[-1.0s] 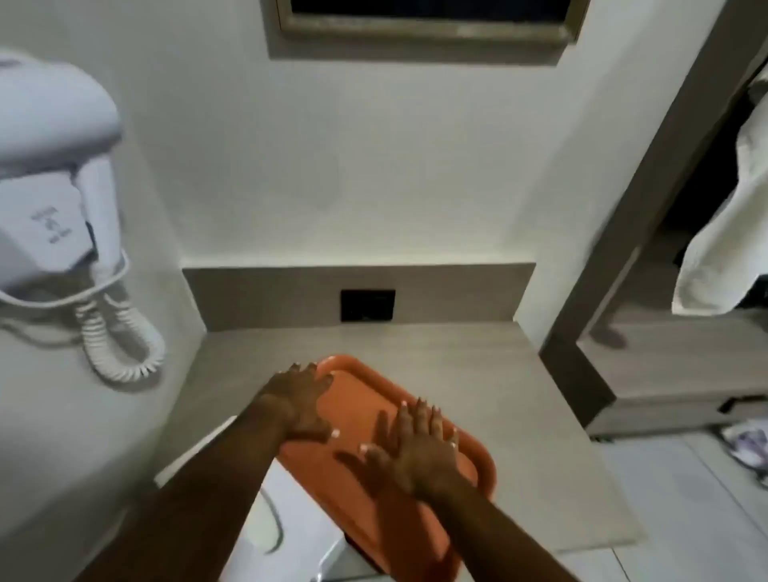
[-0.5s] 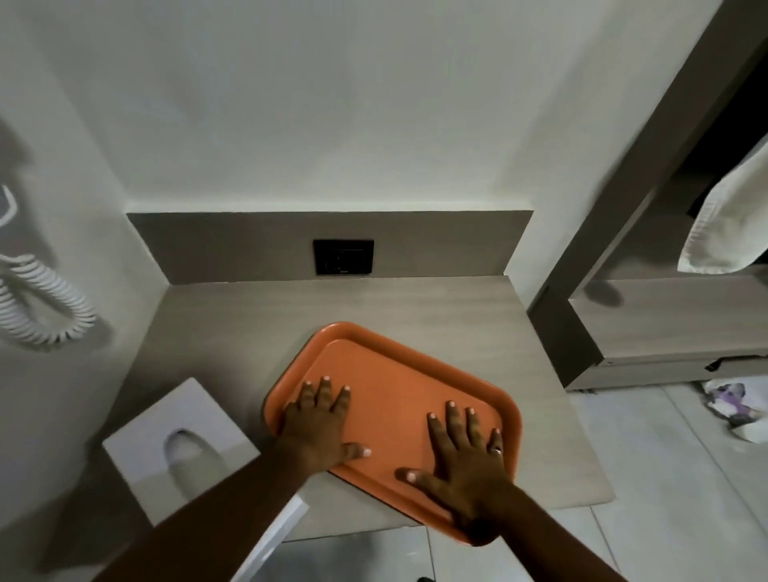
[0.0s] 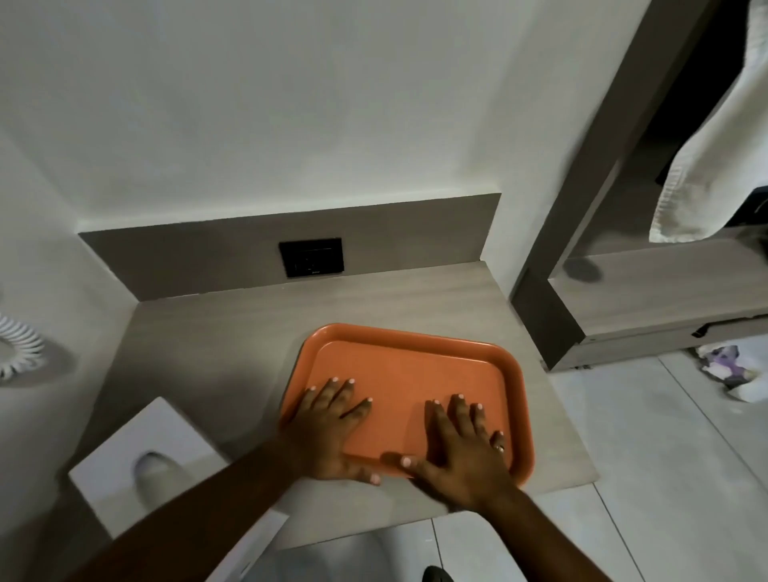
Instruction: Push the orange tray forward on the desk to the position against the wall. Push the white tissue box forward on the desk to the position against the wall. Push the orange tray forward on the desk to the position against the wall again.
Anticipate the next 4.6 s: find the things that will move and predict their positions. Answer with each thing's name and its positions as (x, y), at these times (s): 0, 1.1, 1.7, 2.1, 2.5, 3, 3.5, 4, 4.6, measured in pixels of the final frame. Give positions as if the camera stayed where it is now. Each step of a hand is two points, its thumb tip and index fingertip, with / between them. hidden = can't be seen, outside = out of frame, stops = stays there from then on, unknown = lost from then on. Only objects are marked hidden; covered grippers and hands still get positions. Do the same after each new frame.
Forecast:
orange plastic tray: (406, 402) (440, 340) (434, 332) stops
white tissue box: (166, 486) (166, 486) (166, 486) (179, 498) (194, 440) (188, 438) (149, 430) (126, 421) (127, 415)
left hand: (375, 479)/(367, 396) (449, 401)/(407, 348) (289, 472)/(204, 444) (281, 495)/(198, 481) (245, 514)/(198, 443) (247, 481)/(187, 446) (185, 471)/(147, 437) (139, 459)/(109, 419) (187, 457)/(151, 413)
right hand: (403, 460)/(436, 398) (472, 380)/(472, 336) (234, 402)/(232, 354) (161, 464)/(139, 407) (192, 408)/(205, 351) (234, 451)/(193, 384) (180, 439)/(150, 373) (140, 428)/(113, 363) (202, 423)/(234, 351)

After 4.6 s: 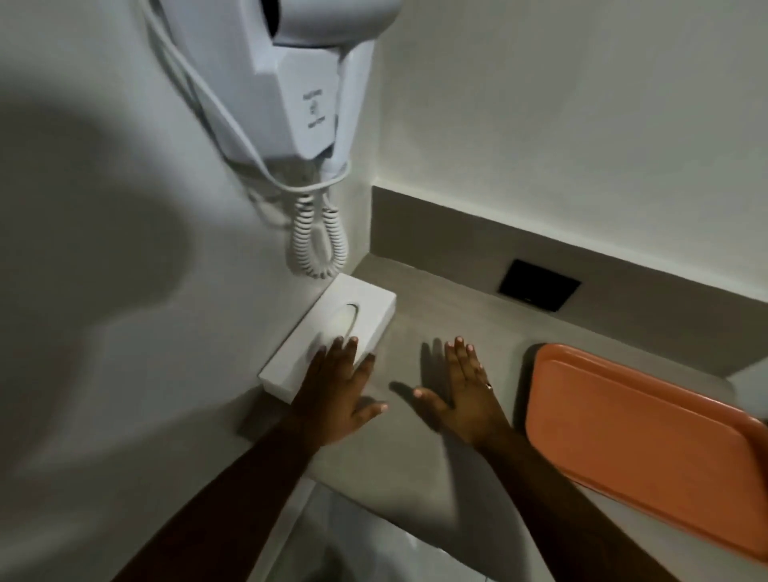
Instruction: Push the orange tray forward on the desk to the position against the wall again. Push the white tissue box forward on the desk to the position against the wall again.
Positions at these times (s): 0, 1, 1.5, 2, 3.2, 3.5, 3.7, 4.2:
orange plastic tray: (654, 444) (701, 460) (681, 421) (672, 400) (611, 378) stops
white tissue box: (329, 336) (329, 336) (329, 336) (329, 336) (342, 335) (350, 321) (359, 307) (374, 288)
left hand: (386, 406)/(371, 354) (647, 531)/(610, 441) (639, 478)/(610, 409) (643, 458)/(612, 392) (337, 422)/(348, 344) (352, 394)/(363, 323) (362, 375)/(372, 307) (376, 353)/(386, 287)
right hand: (417, 389)/(452, 340) (689, 539)/(688, 483) (676, 483)/(681, 441) (673, 458)/(680, 422) (324, 400)/(365, 329) (340, 372)/(374, 306) (351, 352)/(382, 291) (369, 331)/(395, 272)

